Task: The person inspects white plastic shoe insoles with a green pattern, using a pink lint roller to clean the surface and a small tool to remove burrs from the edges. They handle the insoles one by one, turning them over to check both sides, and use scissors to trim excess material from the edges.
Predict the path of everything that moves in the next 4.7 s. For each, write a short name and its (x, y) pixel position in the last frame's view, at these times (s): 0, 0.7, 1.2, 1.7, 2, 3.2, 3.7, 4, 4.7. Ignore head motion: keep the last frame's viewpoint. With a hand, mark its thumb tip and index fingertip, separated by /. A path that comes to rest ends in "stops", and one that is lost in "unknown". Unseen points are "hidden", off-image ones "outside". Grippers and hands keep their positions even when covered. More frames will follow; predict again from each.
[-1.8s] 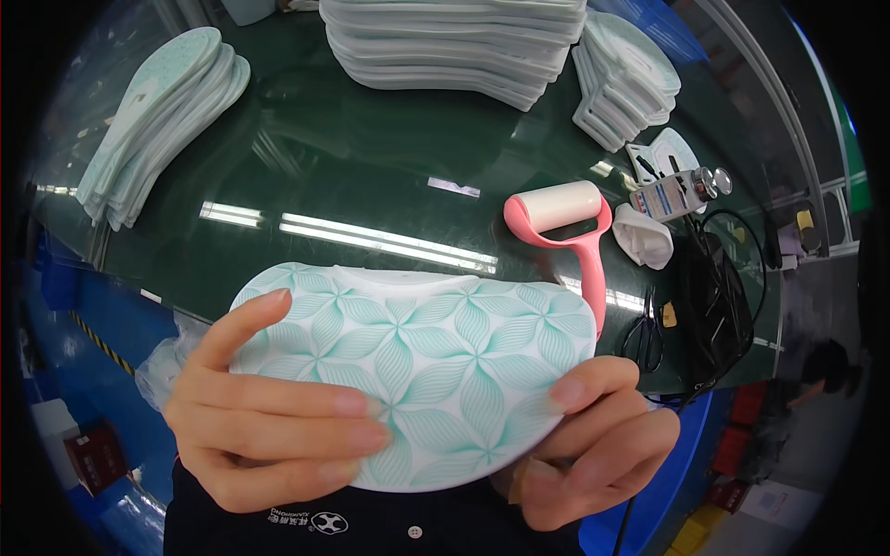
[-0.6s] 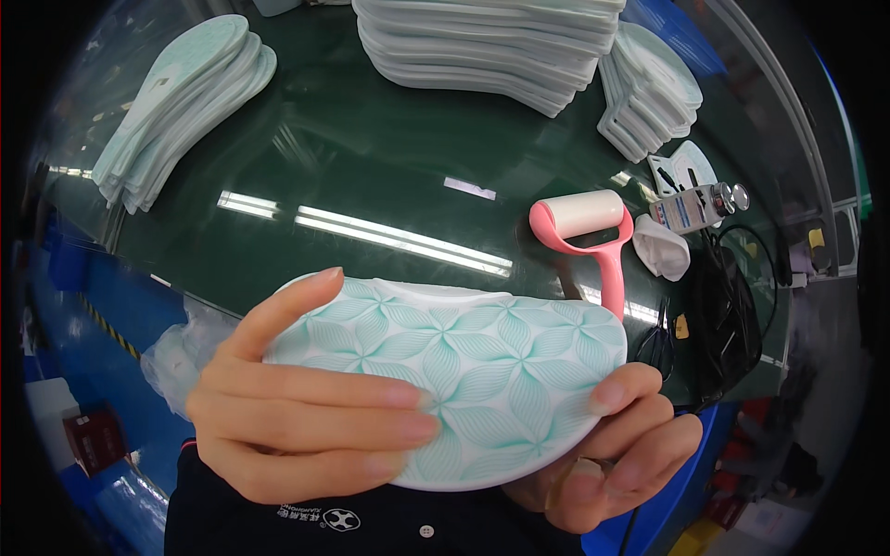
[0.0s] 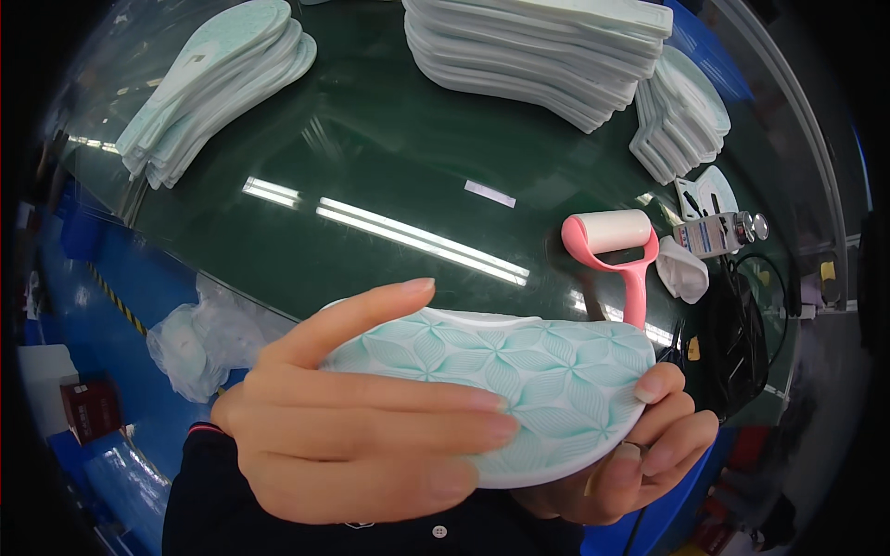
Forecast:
white insole with green leaf pattern: (480, 389) (475, 365) (485, 368) (497, 371) (505, 386) (504, 377) (491, 346) (449, 312) (457, 321)
pink lint roller: (619, 260) (619, 260) (619, 260) (619, 260) (619, 260) (619, 260) (617, 261) (687, 318) (612, 391)
left hand: (439, 450)/(443, 448) (469, 438)/(464, 446) (479, 448)/(490, 443) (420, 416)/(407, 421) (377, 449)/(376, 439) (403, 429)/(395, 437) (396, 373)/(393, 386) (412, 342)/(406, 353) (387, 326)/(390, 305)
right hand: (591, 448)/(652, 450) (568, 475)/(629, 474) (530, 464)/(601, 479) (618, 433)/(669, 434) (627, 469)/(665, 462) (653, 423)/(696, 402) (625, 295)/(636, 286) (730, 355)/(677, 331) (695, 375)/(639, 366)

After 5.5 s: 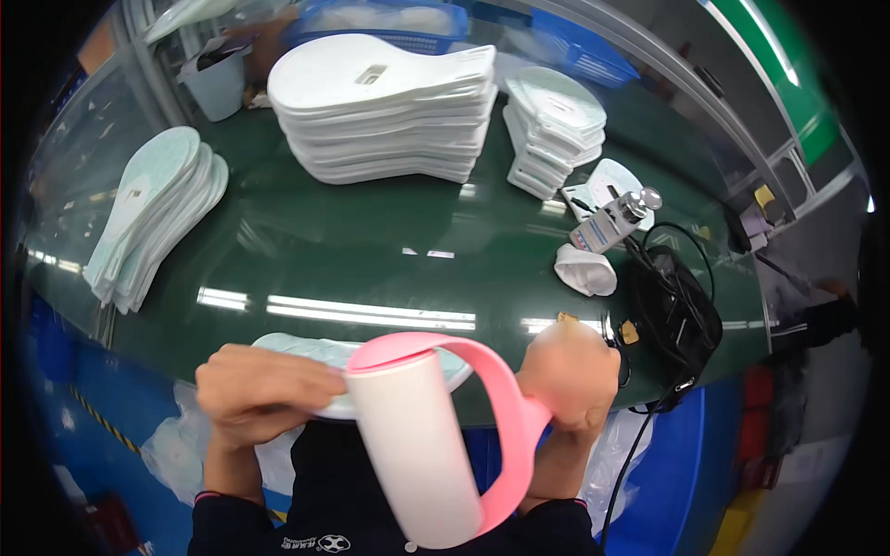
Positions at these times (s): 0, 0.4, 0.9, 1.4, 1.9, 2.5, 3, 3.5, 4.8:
white insole with green leaf pattern: (341, 364) (303, 307) (333, 399) (353, 369) (370, 415) (345, 374) (336, 382) (336, 401) (361, 420)
pink lint roller: (466, 431) (502, 331) (505, 254) stops
left hand: (314, 403)/(309, 393) (201, 348)/(173, 325) (264, 421)/(210, 397) (287, 385)/(247, 343) (273, 432)/(220, 336) (297, 363)/(244, 334) (287, 389)/(226, 367) (272, 440)/(225, 442) (340, 442)/(327, 427)
right hand: (538, 382)/(516, 388) (553, 313)/(543, 339) (519, 313)/(551, 250) (477, 385)/(611, 284) (503, 385)/(577, 272) (456, 419)/(527, 388) (481, 399)/(553, 376) (489, 383)/(560, 341) (413, 430)/(485, 368)

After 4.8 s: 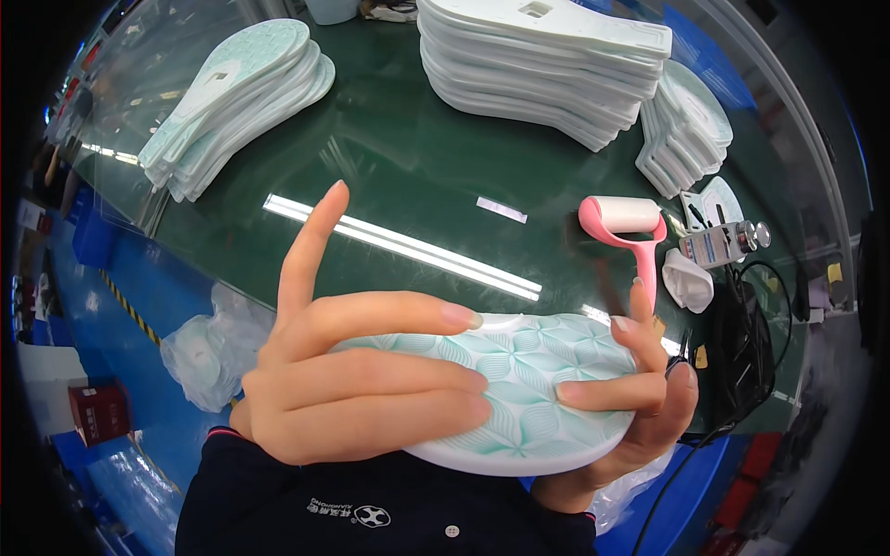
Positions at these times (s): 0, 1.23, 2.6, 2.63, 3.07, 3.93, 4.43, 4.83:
white insole with green leaf pattern: (494, 389) (503, 361) (512, 366) (511, 364) (503, 368) (558, 345) (535, 350) (561, 358)
left hand: (457, 411)/(453, 392) (429, 372)/(423, 378) (417, 325)/(400, 299) (415, 330)/(399, 304) (441, 377)/(422, 368) (457, 405)/(443, 310) (453, 389)/(464, 364) (461, 337)/(452, 282)
right hand: (533, 408)/(661, 360) (631, 297)/(601, 236) (621, 383)/(746, 357) (625, 376)/(745, 351) (599, 337)/(682, 280) (617, 388)/(685, 302) (581, 337)/(647, 271) (635, 392)/(756, 338)

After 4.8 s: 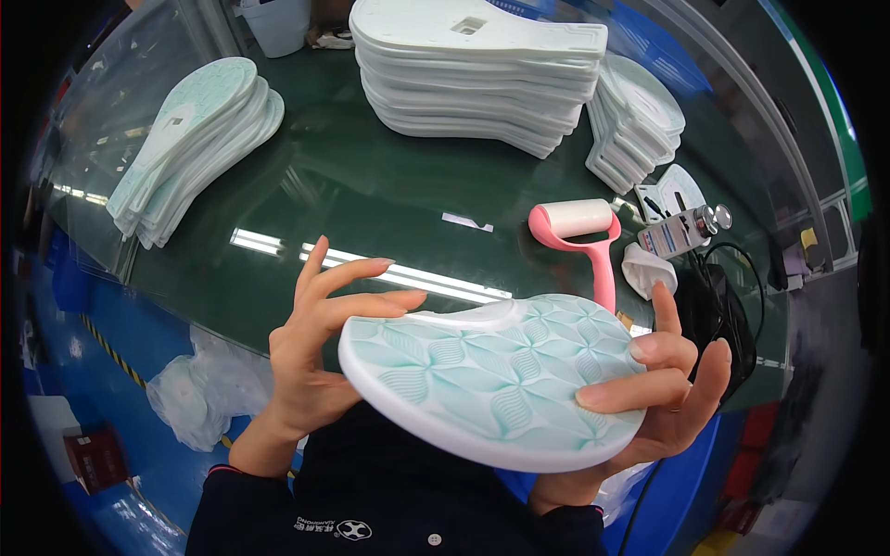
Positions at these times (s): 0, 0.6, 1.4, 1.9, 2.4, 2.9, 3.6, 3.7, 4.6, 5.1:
white insole with green leaf pattern: (494, 378) (483, 380) (425, 265) (436, 255) (434, 150) (467, 23) stops
white insole with green leaf pattern: (174, 122) (174, 122) (174, 122) (174, 122) (174, 122) (174, 122) (163, 132) (163, 130) (529, 303) (553, 328)
left hand: (417, 360)/(398, 311) (415, 359)/(398, 302) (302, 183)/(311, 149) (259, 168)/(319, 164) (267, 114)/(281, 76) (379, 16)/(357, 10) (229, 108)/(214, 82) (221, 98)/(212, 88) (415, 301)/(400, 198) (404, 404)/(418, 289)
right hand: (582, 399)/(707, 333) (587, 428)/(697, 320) (490, 336)/(505, 239) (602, 265)/(600, 204) (627, 208)/(632, 146) (573, 84)/(603, 52) (544, 250)/(548, 196) (541, 271)/(544, 220) (598, 378)/(562, 318) (570, 411)/(688, 361)

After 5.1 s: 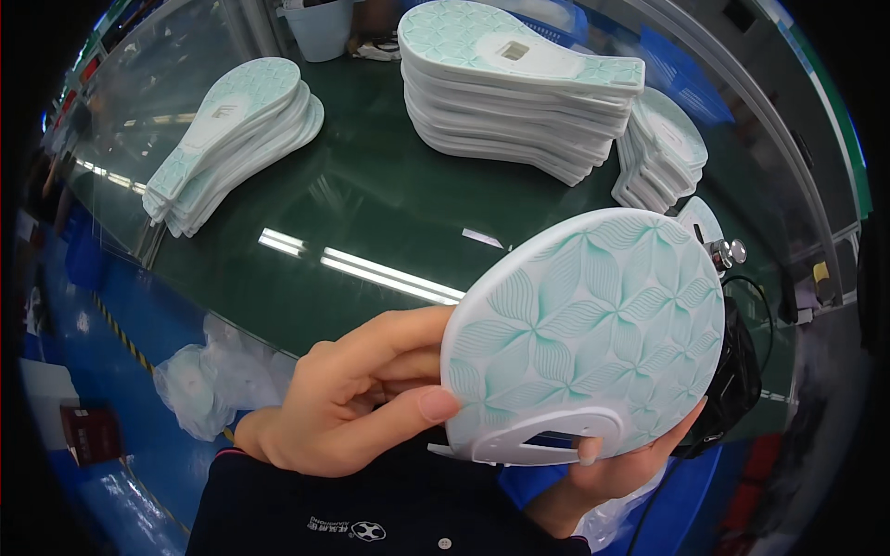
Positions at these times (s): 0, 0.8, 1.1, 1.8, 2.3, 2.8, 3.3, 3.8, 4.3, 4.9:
white insole with green leaf pattern: (581, 347) (561, 332) (580, 330) (565, 334) (556, 335) (544, 328) (540, 298) (568, 321) (552, 309) (559, 293)
left hand: (445, 407)/(468, 303) (495, 375)/(465, 248) (418, 340)/(475, 289) (377, 363)/(432, 303) (366, 364)/(430, 307) (324, 356)/(384, 302) (274, 308)/(308, 246) (358, 366)/(421, 297) (328, 343)/(389, 284) (287, 287)/(333, 228)
right hand: (585, 426)/(697, 388) (659, 423)/(682, 372) (662, 418)/(684, 376) (668, 407)/(656, 356) (668, 409)/(653, 345) (663, 401)/(643, 332) (674, 407)/(643, 327) (671, 393)/(653, 335) (676, 392)/(660, 324) (691, 406)/(642, 326)

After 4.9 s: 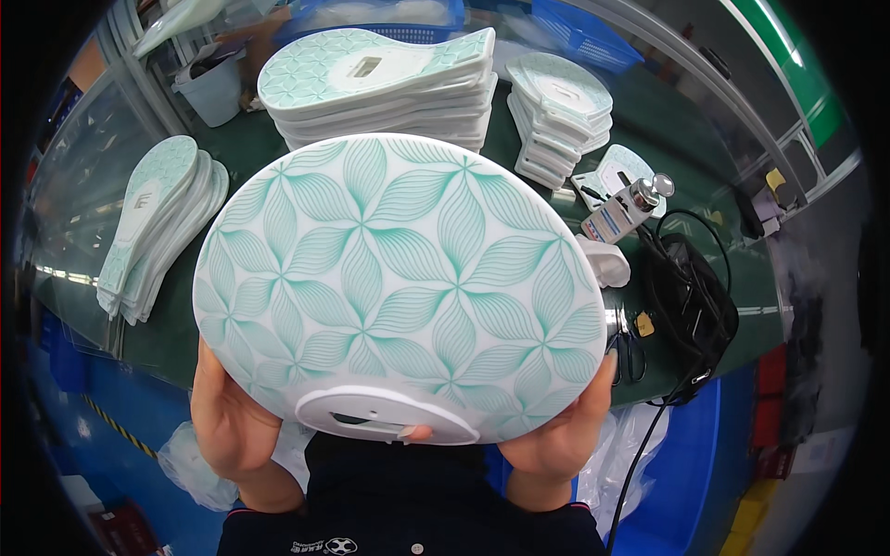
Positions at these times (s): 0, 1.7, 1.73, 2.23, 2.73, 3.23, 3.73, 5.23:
white insole with green leaf pattern: (399, 299) (327, 268) (329, 266) (401, 319) (393, 313) (470, 254) (476, 254) (397, 341)
small tan deburring piece: hidden (506, 332) (506, 332) hidden hidden hidden hidden (582, 316)
left hand: (203, 351)/(230, 290) (333, 379)/(319, 265) (316, 359)/(322, 265) (223, 375)/(286, 313) (223, 390)/(266, 303) (402, 490)/(410, 373) (405, 501)/(417, 391) (403, 436)/(418, 376)
right hand: (619, 372)/(527, 302) (388, 382)/(341, 319) (401, 392)/(373, 323) (495, 433)/(487, 336) (544, 398)/(495, 331) (657, 189)/(559, 117) (646, 174)/(556, 108) (587, 321)/(603, 317)

